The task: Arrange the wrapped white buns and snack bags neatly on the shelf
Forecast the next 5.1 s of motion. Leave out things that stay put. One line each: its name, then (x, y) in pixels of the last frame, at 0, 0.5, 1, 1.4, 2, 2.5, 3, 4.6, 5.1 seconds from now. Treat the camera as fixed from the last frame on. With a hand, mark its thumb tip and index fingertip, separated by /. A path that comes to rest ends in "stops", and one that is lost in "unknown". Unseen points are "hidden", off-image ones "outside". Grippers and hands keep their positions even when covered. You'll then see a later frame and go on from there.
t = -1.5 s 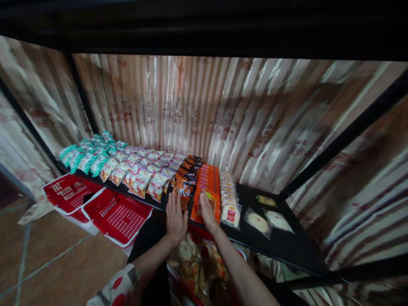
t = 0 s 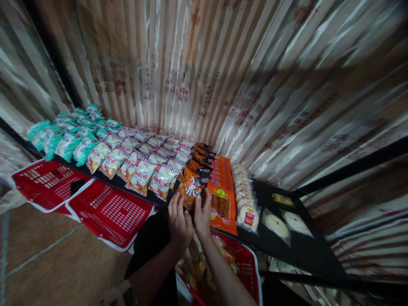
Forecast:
left hand: (186, 212)/(184, 197) (185, 207)/(182, 193) (187, 203)/(180, 190) (186, 201)/(181, 190) (185, 199)/(180, 188) stops
right hand: (200, 197)/(204, 188) (189, 199)/(194, 192) (201, 191)/(203, 184) (197, 191)/(200, 181) (196, 192)/(199, 181) (206, 180)/(209, 173) (204, 181)/(204, 172) unknown

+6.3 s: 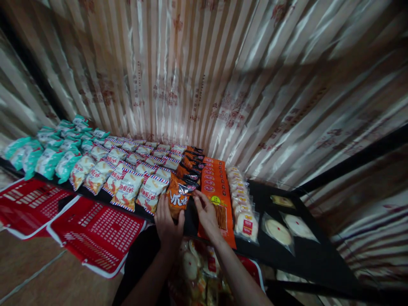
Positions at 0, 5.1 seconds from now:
left hand: (179, 210)/(167, 197) (182, 204)/(173, 190)

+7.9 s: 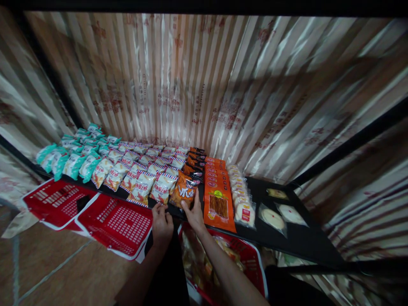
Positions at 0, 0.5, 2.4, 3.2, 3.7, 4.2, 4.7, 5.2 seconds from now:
left hand: (166, 213)/(169, 207) (182, 211)/(184, 209) (204, 202)/(204, 190) (205, 195)/(204, 186) (210, 194)/(204, 184) (209, 192)/(204, 184) (208, 192)/(206, 185) (206, 195)/(205, 186)

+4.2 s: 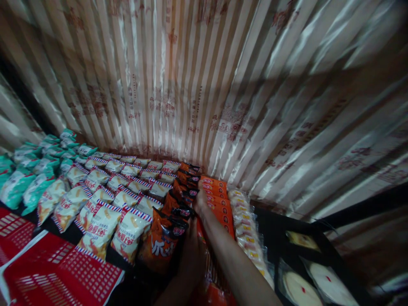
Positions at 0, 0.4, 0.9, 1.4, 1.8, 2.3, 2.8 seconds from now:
left hand: (199, 237)/(194, 219) (197, 237)/(196, 221) (194, 242)/(194, 224) (193, 246)/(193, 223) (194, 246)/(195, 228) (190, 243)/(193, 228) (176, 298)/(186, 275)
right hand: (200, 180)/(188, 180) (208, 187)/(202, 185) (201, 204)/(191, 203) (197, 208)/(188, 205) (194, 223)/(186, 223) (187, 229)/(181, 231) (189, 252)/(186, 240)

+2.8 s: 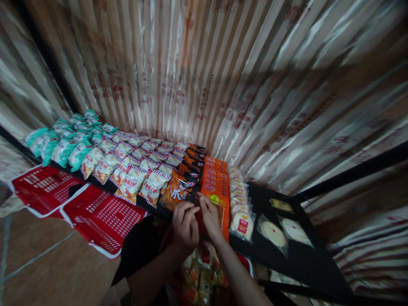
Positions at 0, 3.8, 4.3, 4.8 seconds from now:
left hand: (191, 216)/(197, 206) (184, 191)/(173, 180) (185, 192)/(173, 180) (213, 218)/(220, 208)

